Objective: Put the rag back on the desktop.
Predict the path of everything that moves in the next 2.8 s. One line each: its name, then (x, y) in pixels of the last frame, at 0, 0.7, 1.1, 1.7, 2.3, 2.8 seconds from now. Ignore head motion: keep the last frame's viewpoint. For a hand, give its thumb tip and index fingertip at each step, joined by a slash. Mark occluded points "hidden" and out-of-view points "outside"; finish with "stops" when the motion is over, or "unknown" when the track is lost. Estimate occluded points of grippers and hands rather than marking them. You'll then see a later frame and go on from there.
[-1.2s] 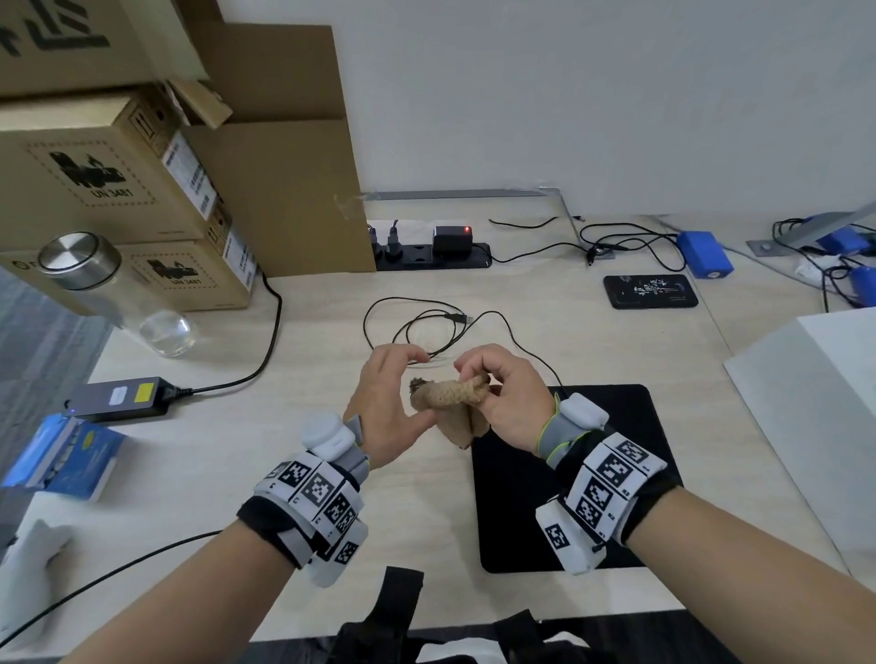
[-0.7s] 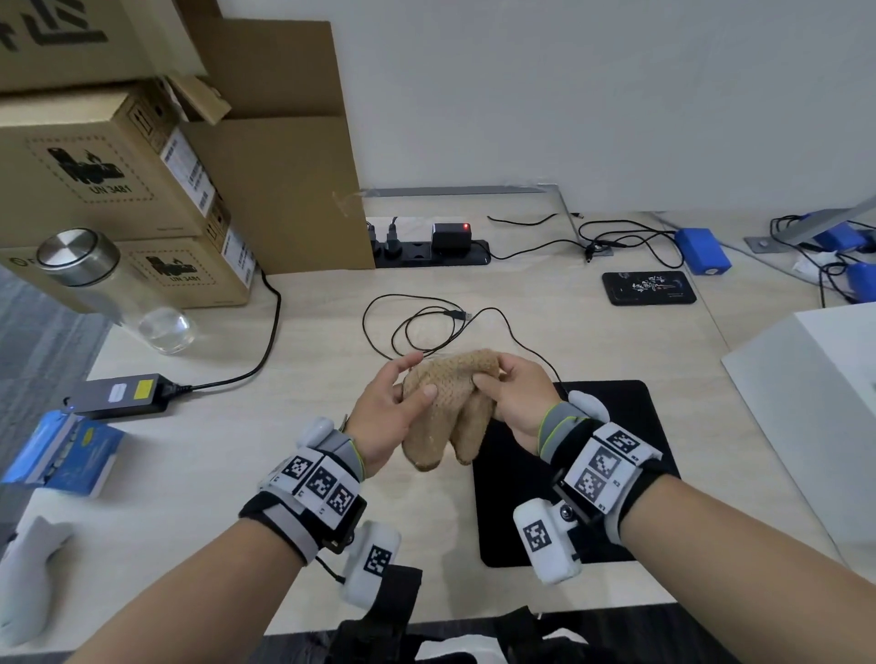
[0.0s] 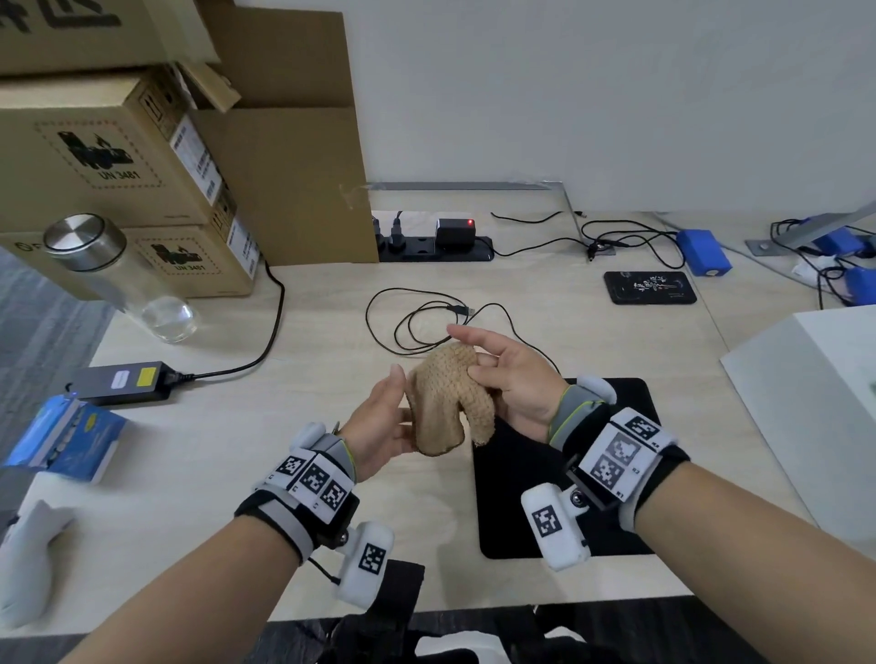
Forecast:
tan woven rag: (446, 396) (438, 390) (428, 408) (439, 402) (429, 385) (416, 408)
left hand: (399, 363)/(425, 376) (422, 387)/(418, 350) (396, 395)/(399, 398) (379, 382)/(406, 398) (412, 369)/(426, 363) (397, 413)/(411, 399)
right hand: (466, 374)/(445, 335) (451, 397)/(455, 361) (440, 418)/(436, 385) (445, 387)/(438, 353) (454, 387)/(443, 343) (433, 414)/(436, 404)

